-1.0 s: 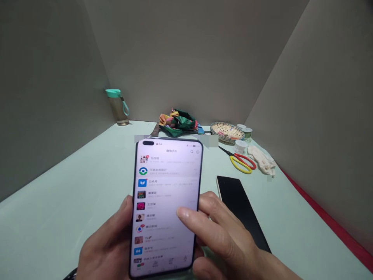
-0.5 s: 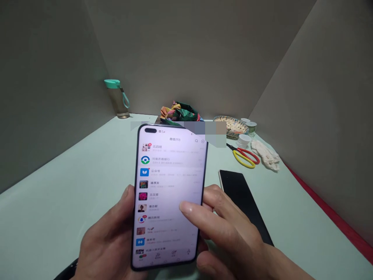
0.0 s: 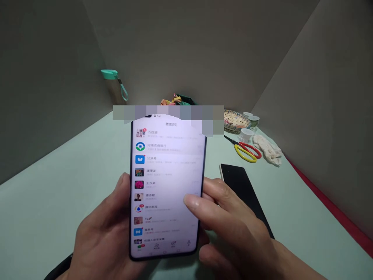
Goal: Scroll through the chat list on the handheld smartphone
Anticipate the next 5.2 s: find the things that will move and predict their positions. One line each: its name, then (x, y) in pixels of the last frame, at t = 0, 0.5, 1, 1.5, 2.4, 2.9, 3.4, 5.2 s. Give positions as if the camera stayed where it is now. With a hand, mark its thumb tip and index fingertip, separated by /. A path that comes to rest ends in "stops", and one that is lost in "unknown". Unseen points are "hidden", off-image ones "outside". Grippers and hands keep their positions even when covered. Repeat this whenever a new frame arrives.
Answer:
left hand: (133, 173)/(151, 167) (140, 168)/(166, 162) (137, 168)/(176, 159) (143, 170)/(174, 156) (131, 169)/(154, 167) unknown
right hand: (202, 244)/(186, 206) (203, 236)/(184, 213) (201, 241)/(180, 217) (198, 246)/(185, 200) outside/(178, 209) (213, 272)/(219, 185) (239, 248)/(210, 180) (233, 191)/(254, 127)

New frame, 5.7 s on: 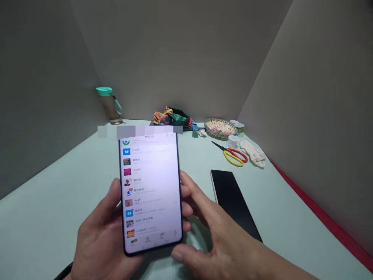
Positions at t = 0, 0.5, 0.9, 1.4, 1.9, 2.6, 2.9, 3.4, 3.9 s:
smartphone with lit screen: (151, 192) (155, 200) (155, 201) (156, 200) (156, 200) (156, 200) (157, 201) (157, 199) (166, 201)
left hand: (132, 175)/(169, 170) (133, 183)/(169, 180) (133, 184)/(171, 183) (129, 189)/(166, 184) (134, 184)/(172, 181) (133, 184)/(173, 181) (136, 182)/(176, 181) (137, 182)/(175, 177) (148, 187)/(182, 185)
right hand: (178, 250)/(167, 169) (174, 256)/(165, 197) (173, 251)/(165, 190) (167, 272)/(166, 179) (166, 278)/(163, 192) (170, 252)/(163, 186) (170, 251)/(166, 179) (171, 244)/(200, 156) (204, 191)/(231, 140)

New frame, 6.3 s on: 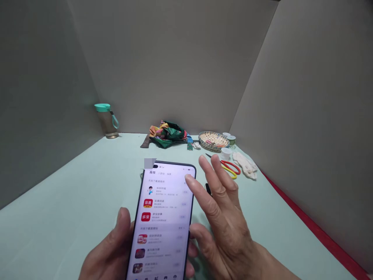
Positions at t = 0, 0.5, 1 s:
smartphone with lit screen: (162, 224) (162, 220) (157, 218)
left hand: (136, 202)/(182, 213) (139, 198)/(177, 199) (131, 199)/(173, 196)
right hand: (197, 225)/(191, 178) (167, 277)/(167, 211) (163, 278)/(161, 217)

